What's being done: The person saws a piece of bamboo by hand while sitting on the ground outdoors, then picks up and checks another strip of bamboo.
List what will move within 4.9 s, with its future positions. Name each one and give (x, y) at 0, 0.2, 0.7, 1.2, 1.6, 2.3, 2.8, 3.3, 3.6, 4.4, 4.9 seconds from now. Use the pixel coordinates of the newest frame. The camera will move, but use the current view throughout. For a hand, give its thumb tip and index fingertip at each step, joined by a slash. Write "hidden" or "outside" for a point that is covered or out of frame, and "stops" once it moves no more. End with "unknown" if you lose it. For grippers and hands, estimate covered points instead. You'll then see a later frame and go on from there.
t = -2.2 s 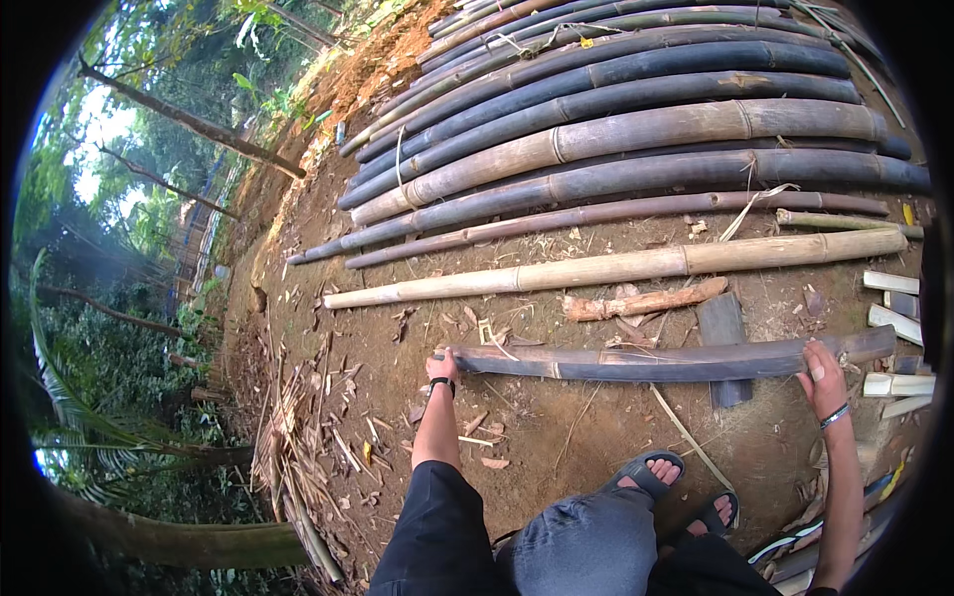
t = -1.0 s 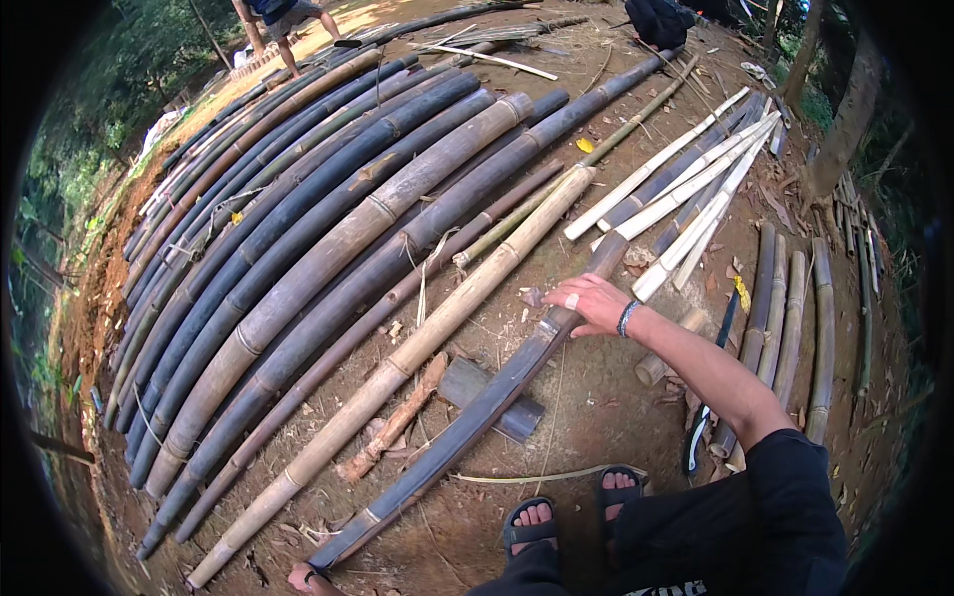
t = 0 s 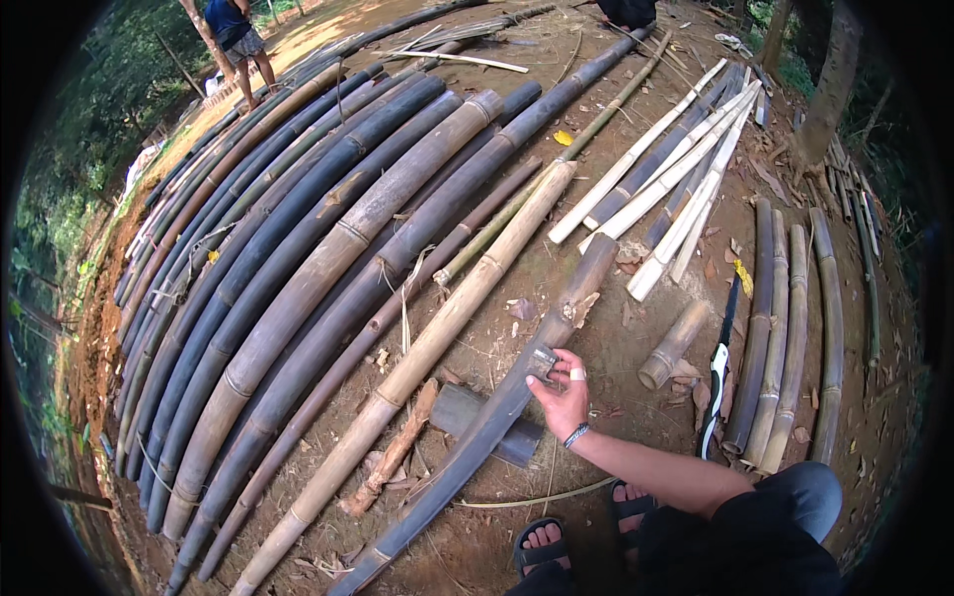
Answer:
dark split bamboo strip: (455, 471) (454, 477) (453, 471) (456, 468) (456, 468) (457, 474) (456, 474) (451, 476) (452, 480) (429, 484) (426, 499)
left hand: (299, 572)/(307, 580) (296, 569)/(304, 577) (293, 564)/(301, 572) (296, 562)/(304, 570) (297, 560)/(305, 569) (297, 561)/(305, 570) (298, 562)/(306, 571) (292, 568)/(298, 576) (301, 533)/(275, 526) (511, 410)/(477, 395) (510, 411)/(483, 399)
right hand: (529, 382)/(555, 352) (521, 391)/(552, 357) (521, 386)/(559, 351) (523, 379)/(540, 369) (524, 376)/(536, 365) (520, 385)/(535, 372) (519, 384)/(535, 371) (518, 382)/(532, 374) (515, 380)/(527, 374) (495, 375)/(517, 368) (641, 400)/(651, 391)

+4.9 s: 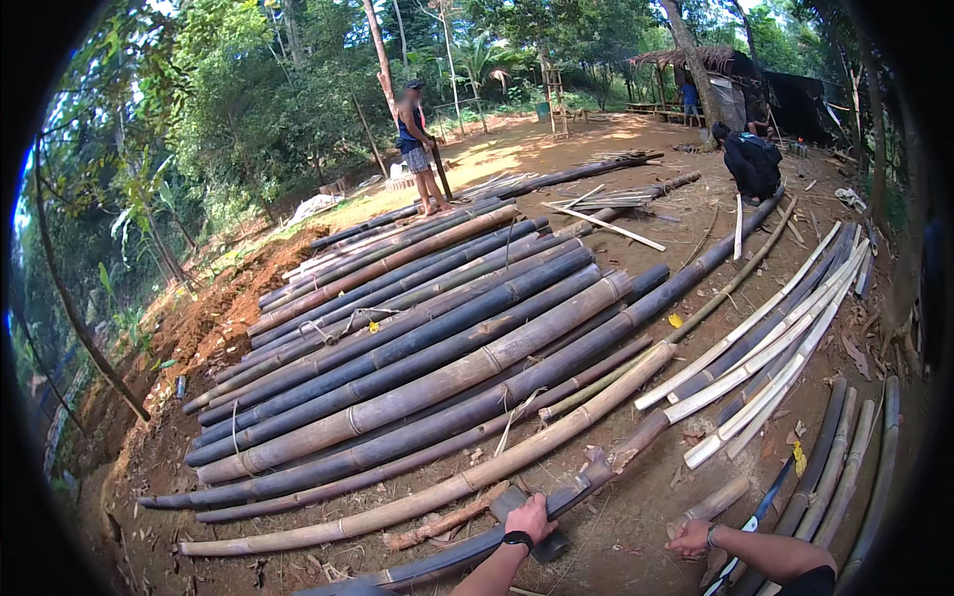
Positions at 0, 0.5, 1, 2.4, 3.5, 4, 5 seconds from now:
dark split bamboo strip: (455, 557) (465, 554) (465, 553) hidden (467, 552) (468, 551) (477, 546)
hand saw with white and black handle: (753, 521) (753, 521) (756, 526) (613, 506) (613, 514) (615, 512) (610, 502)
right hand: (663, 550)/(677, 546) (708, 581)/(726, 572) (716, 564)/(734, 559) (631, 562)/(643, 550) (623, 552)/(637, 530) (628, 552)/(642, 533) (626, 545)/(635, 529)

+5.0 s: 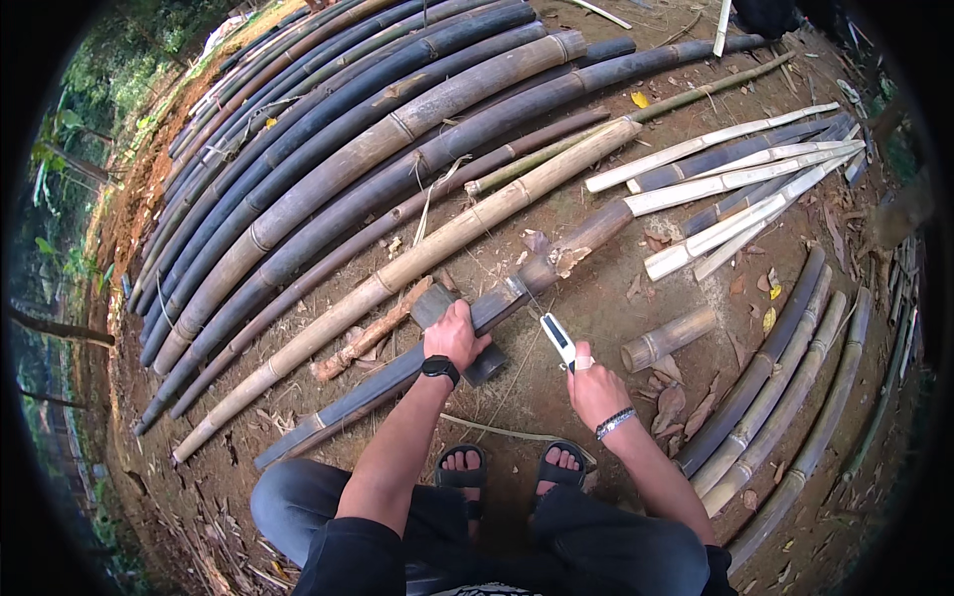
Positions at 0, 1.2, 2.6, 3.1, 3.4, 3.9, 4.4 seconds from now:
dark split bamboo strip: (400, 371) (395, 373) (380, 382) (392, 373) (392, 372) (391, 376) (396, 369)
hand saw with white and black handle: (550, 325) (551, 333) (550, 333) (564, 347) (561, 340) (564, 352) (554, 327)
right hand: (573, 375)/(583, 355) (573, 385)/(585, 362) (576, 383)/(584, 363) (582, 395)/(594, 373) (579, 389)/(592, 366) (583, 403)/(595, 378) (578, 380)/(589, 361)

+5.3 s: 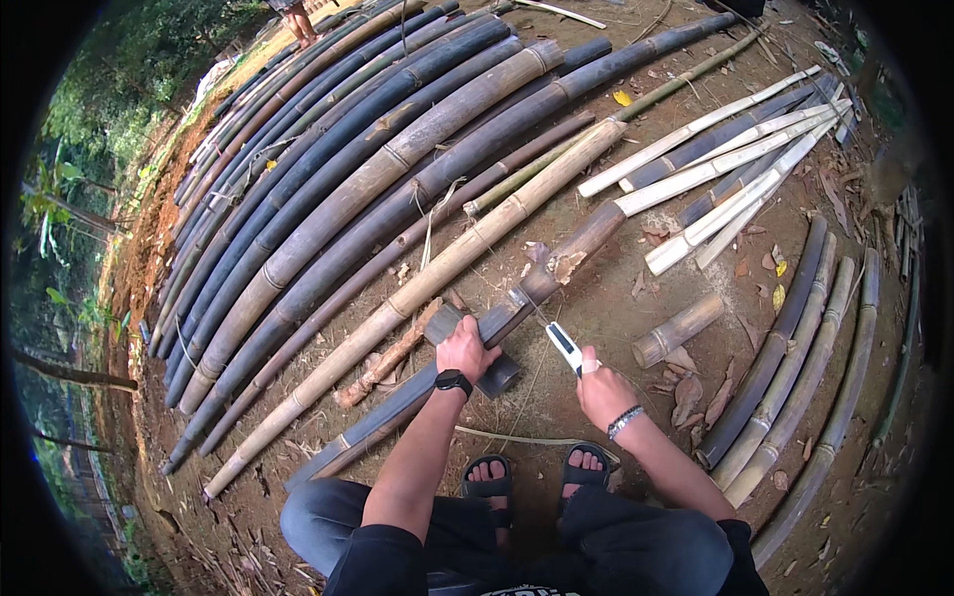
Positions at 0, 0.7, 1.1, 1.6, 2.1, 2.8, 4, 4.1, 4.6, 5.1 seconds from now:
hand saw with white and black handle: (556, 334) (568, 352) (576, 370) (549, 331) (560, 352) (547, 328) (555, 335) (545, 328) (558, 341) (569, 368)
right hand: (582, 378)/(590, 358) (591, 395)/(600, 371) (606, 414)/(610, 389) (587, 384)/(589, 359) (593, 399)/(595, 374) (583, 372)/(583, 347) (589, 380)/(590, 355) (584, 374)/(585, 347) (593, 390)/(595, 362) (602, 414)/(604, 382)

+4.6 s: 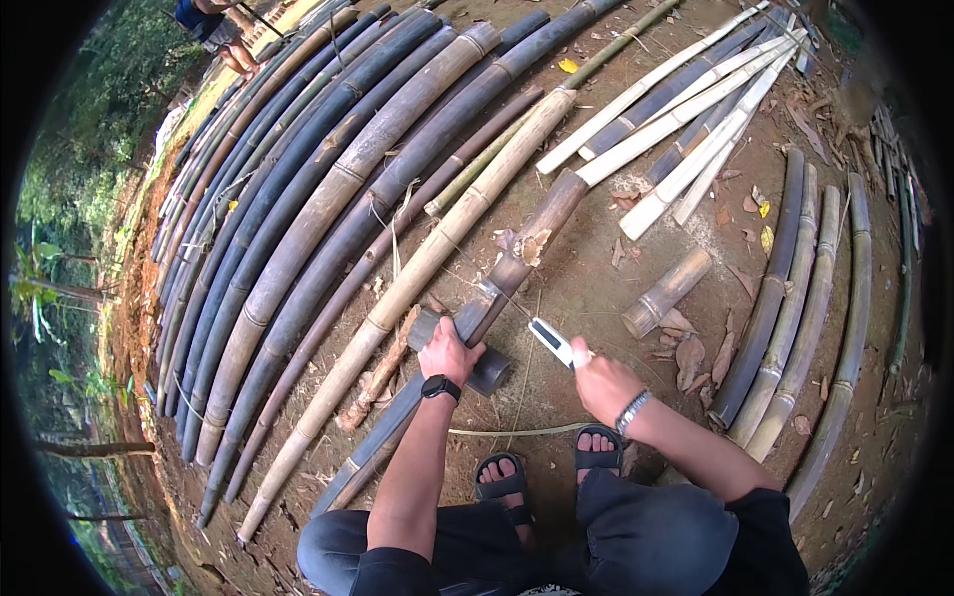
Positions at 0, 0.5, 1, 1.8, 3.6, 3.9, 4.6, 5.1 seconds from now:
dark split bamboo strip: (402, 404) (407, 406) (416, 380) (516, 217) hidden (771, 332) stops
hand saw with white and black handle: (540, 329) (557, 354) (669, 362) (746, 351) hidden (820, 221) (778, 317) (792, 315)
left hand: (481, 347)/(450, 333) (478, 352)/(447, 337) (481, 333)/(451, 328) (572, 272)/(506, 259) (353, 454)/(354, 435) (393, 466)/(395, 458) (403, 457)/(398, 451) (407, 459)/(402, 452)
right hand: (586, 374)/(583, 344) (599, 396)/(597, 363) (677, 420)/(694, 388) (727, 400)/(757, 379) unknown

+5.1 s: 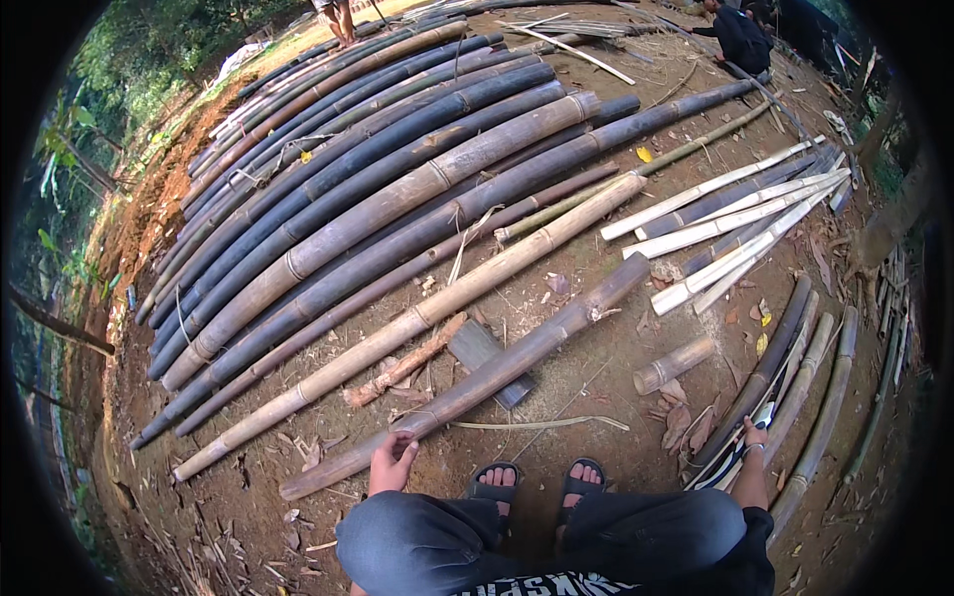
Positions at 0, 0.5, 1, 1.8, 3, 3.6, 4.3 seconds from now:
hand saw with white and black handle: (765, 414) (763, 417) (765, 423) (763, 403) (669, 292) (628, 340) (577, 391)
left hand: (414, 445)/(409, 438) (417, 444)/(413, 436) (414, 454)/(412, 447) (433, 431)/(419, 393) (356, 463)/(335, 426) outside outside
right hand: (746, 414)/(747, 421) (745, 419)/(747, 426) (745, 426)/(748, 436) (748, 412)/(747, 424) (675, 340)/(689, 318) (618, 389)/(621, 359) (603, 414)/(601, 377)

